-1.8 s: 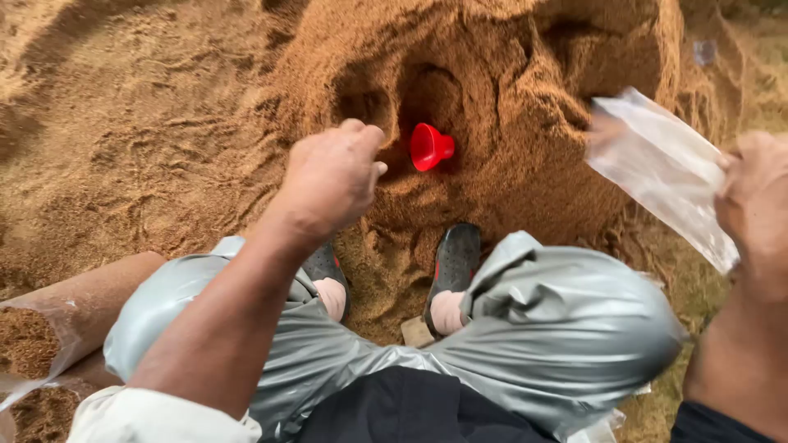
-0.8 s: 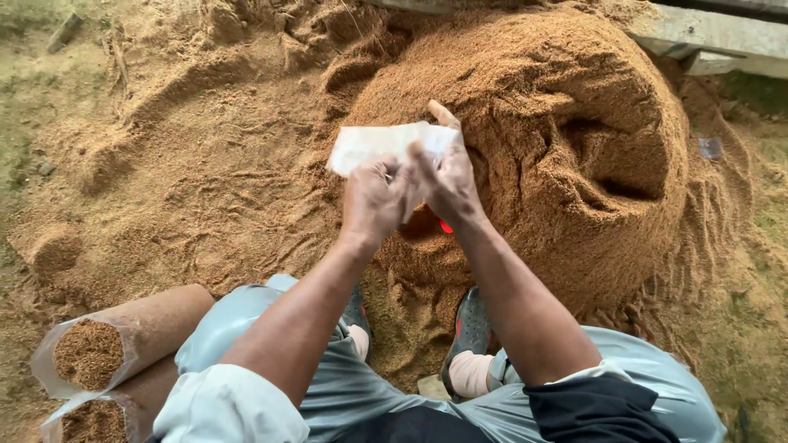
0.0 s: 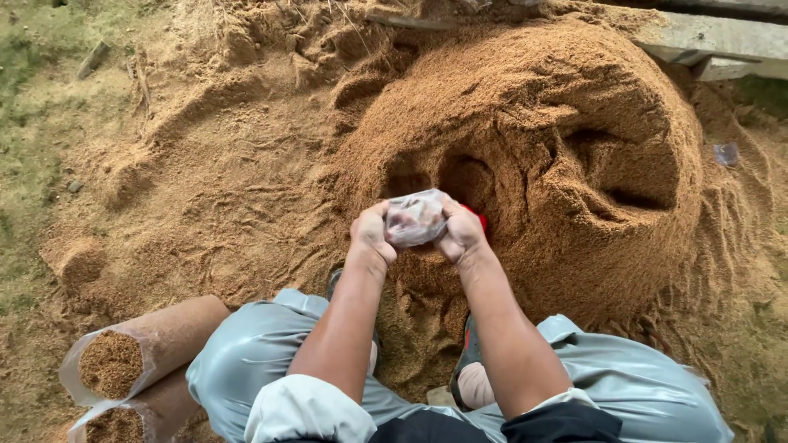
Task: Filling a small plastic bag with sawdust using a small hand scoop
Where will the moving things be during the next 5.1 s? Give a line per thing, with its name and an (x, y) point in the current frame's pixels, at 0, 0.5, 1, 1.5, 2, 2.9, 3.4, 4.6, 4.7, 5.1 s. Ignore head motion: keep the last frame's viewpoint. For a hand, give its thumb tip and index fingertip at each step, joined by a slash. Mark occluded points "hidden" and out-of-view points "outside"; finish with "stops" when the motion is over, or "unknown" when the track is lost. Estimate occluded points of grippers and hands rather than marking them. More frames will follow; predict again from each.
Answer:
small clear plastic bag: (415, 218) (432, 228) (420, 216) (427, 203) (437, 215) (408, 184) (388, 177) (407, 179) (409, 177) (412, 167)
red plastic scoop: (481, 221) (481, 221) (481, 221) (481, 221) (481, 221) (467, 225) (447, 215) (437, 174) (442, 178) (444, 176)
left hand: (390, 199)/(392, 207) (409, 209)/(418, 208) (390, 199)/(399, 189) (437, 192)/(386, 187) (420, 214)/(421, 225) (392, 183)/(393, 182) (375, 182)/(370, 176) (387, 185)/(388, 177) (396, 190)/(388, 170) (412, 186)/(391, 156)
right hand: (441, 191)/(438, 194) (460, 212)/(450, 199) (456, 198)/(452, 190) (445, 197)/(452, 204) (468, 198)/(467, 195) (471, 248)/(469, 212) (454, 239)/(456, 233) (460, 193)/(483, 201) (485, 196)/(480, 217) (476, 189)/(467, 199)

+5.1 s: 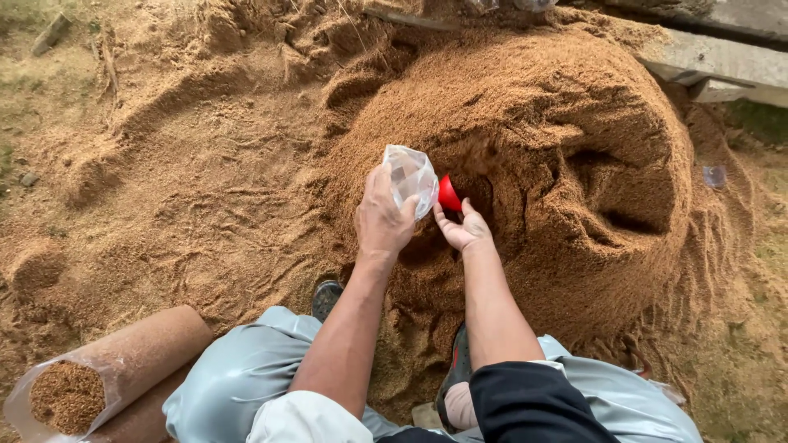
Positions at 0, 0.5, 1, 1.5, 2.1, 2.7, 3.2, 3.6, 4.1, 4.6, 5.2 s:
small clear plastic bag: (411, 180) (422, 179) (436, 189) (424, 173) (424, 183) (414, 181) (423, 184) (425, 182) (416, 175) (425, 188) (428, 190)
red plastic scoop: (448, 194) (471, 196) (464, 180) (451, 183) (465, 223) (431, 234) (462, 211) (485, 196) (435, 190) (466, 229) (458, 245)
left hand: (410, 199)/(389, 166) (412, 201)/(401, 162) (431, 196)/(427, 161) (433, 205)/(428, 164) (398, 197)/(418, 182) (394, 193)/(402, 170) (399, 196)/(407, 172) (411, 202)/(407, 172) (416, 201)/(417, 185) (402, 211)/(410, 186) (394, 202)/(397, 174)
right hand: (468, 197)/(458, 205) (484, 201)/(485, 203) (475, 179)/(491, 172) (437, 198)/(471, 175) (476, 222)/(473, 229) (458, 231)/(435, 244) (479, 209)/(473, 219) (504, 193)/(509, 199) (422, 206)/(461, 183) (456, 236)/(482, 222) (463, 189)/(467, 197)

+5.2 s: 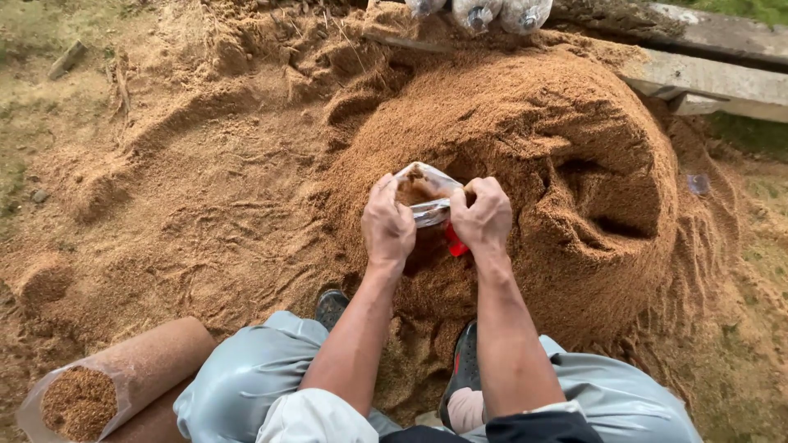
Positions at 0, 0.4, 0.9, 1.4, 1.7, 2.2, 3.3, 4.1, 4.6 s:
red plastic scoop: (457, 242) (457, 242) (457, 242) (457, 242) (457, 242) (457, 242) (437, 294) (467, 224) (476, 187)
left hand: (394, 206)/(397, 179) (402, 212)/(413, 191) (405, 207)/(418, 185) (403, 199)/(408, 191) (411, 203)/(413, 191) (402, 196)/(406, 187) (411, 199)/(400, 187) (402, 213)/(403, 180) (414, 214)/(408, 179)
right hand: (459, 193)/(463, 201) (439, 189)/(455, 174) (426, 204)/(420, 205) (410, 200)/(396, 196) (416, 221)/(413, 197) (464, 199)/(467, 189) (459, 284)/(443, 302) (480, 230)/(480, 234) (482, 190)/(500, 185)

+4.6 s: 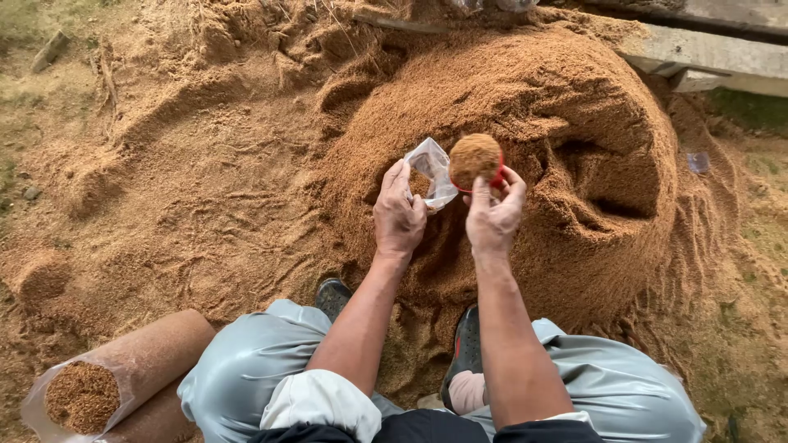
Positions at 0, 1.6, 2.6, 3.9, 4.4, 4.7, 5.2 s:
small clear plastic bag: (427, 175) (419, 190) (420, 197) (421, 202) (425, 198) (415, 198) (420, 192)
red plastic scoop: (475, 170) hidden hidden (478, 227) (478, 227) (472, 228) (465, 229)
left hand: (413, 199)/(407, 164) (393, 191)/(409, 181) (404, 192)/(392, 191) (396, 197)/(391, 199) (404, 198)/(404, 202) (398, 198)/(399, 185) (399, 203)/(399, 183)
right hand: (482, 173)/(501, 168) (413, 181)/(411, 196) (413, 184)/(416, 196) (423, 194)/(413, 194) (417, 198)/(415, 202) (434, 194)/(421, 186) (456, 242)/(476, 222)

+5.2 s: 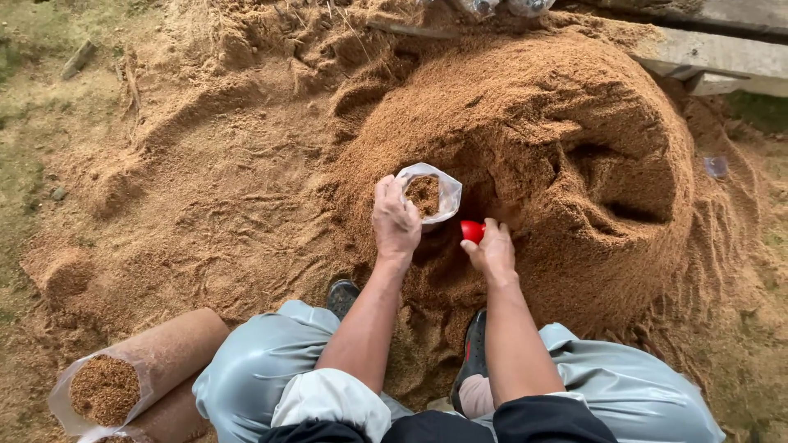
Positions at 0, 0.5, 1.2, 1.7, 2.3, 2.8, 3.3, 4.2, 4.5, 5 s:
red plastic scoop: (473, 231) (468, 227) (481, 202) (482, 183) (494, 206) (475, 213) (475, 213) (475, 213) (473, 218) (474, 227)
left hand: (406, 204)/(406, 184) (406, 203)/(407, 184) (411, 203)/(411, 185) (413, 204)/(412, 177) (409, 202)/(395, 186) (412, 205)/(409, 210) (410, 204)/(404, 209) (405, 208)/(397, 196) stops
right hand: (464, 244)/(484, 224) (481, 220)/(482, 235) (500, 204)/(485, 209) (494, 190)/(510, 177) (476, 215)/(504, 201) (423, 190)/(406, 196) (420, 215)/(421, 215) (485, 193)/(487, 185) (466, 235)/(486, 211) (497, 211)/(481, 234)

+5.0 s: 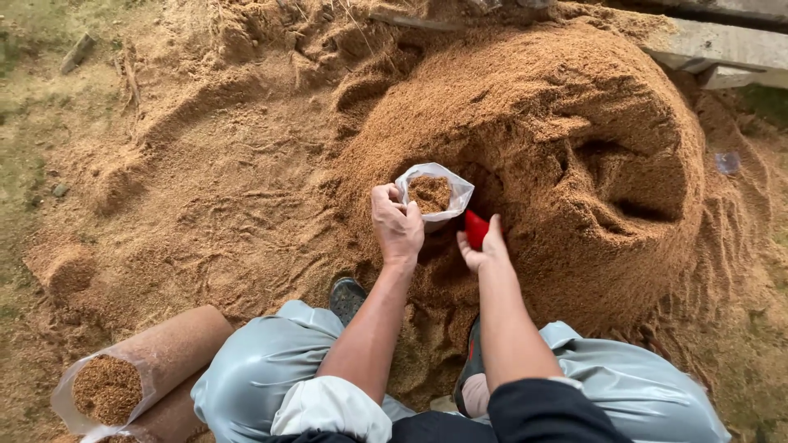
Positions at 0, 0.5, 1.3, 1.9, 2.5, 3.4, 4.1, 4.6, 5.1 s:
red plastic scoop: (477, 229) (490, 201) (498, 181) (483, 212) (471, 240) stops
left hand: (409, 207)/(398, 196) (414, 204)/(407, 204) (419, 205)/(413, 187) (413, 204)/(409, 212) (408, 202)/(405, 208) (396, 206)/(405, 213) (377, 202)/(400, 203) (387, 195)/(398, 195) (370, 196)/(393, 198)
right hand: (500, 212)/(483, 235) (502, 199)/(501, 207) (464, 201)/(511, 183) (459, 191)/(443, 193) (430, 212)/(415, 205) (417, 208)/(431, 220) (423, 206)/(425, 204) (457, 191)/(432, 192) (428, 202)/(422, 207)

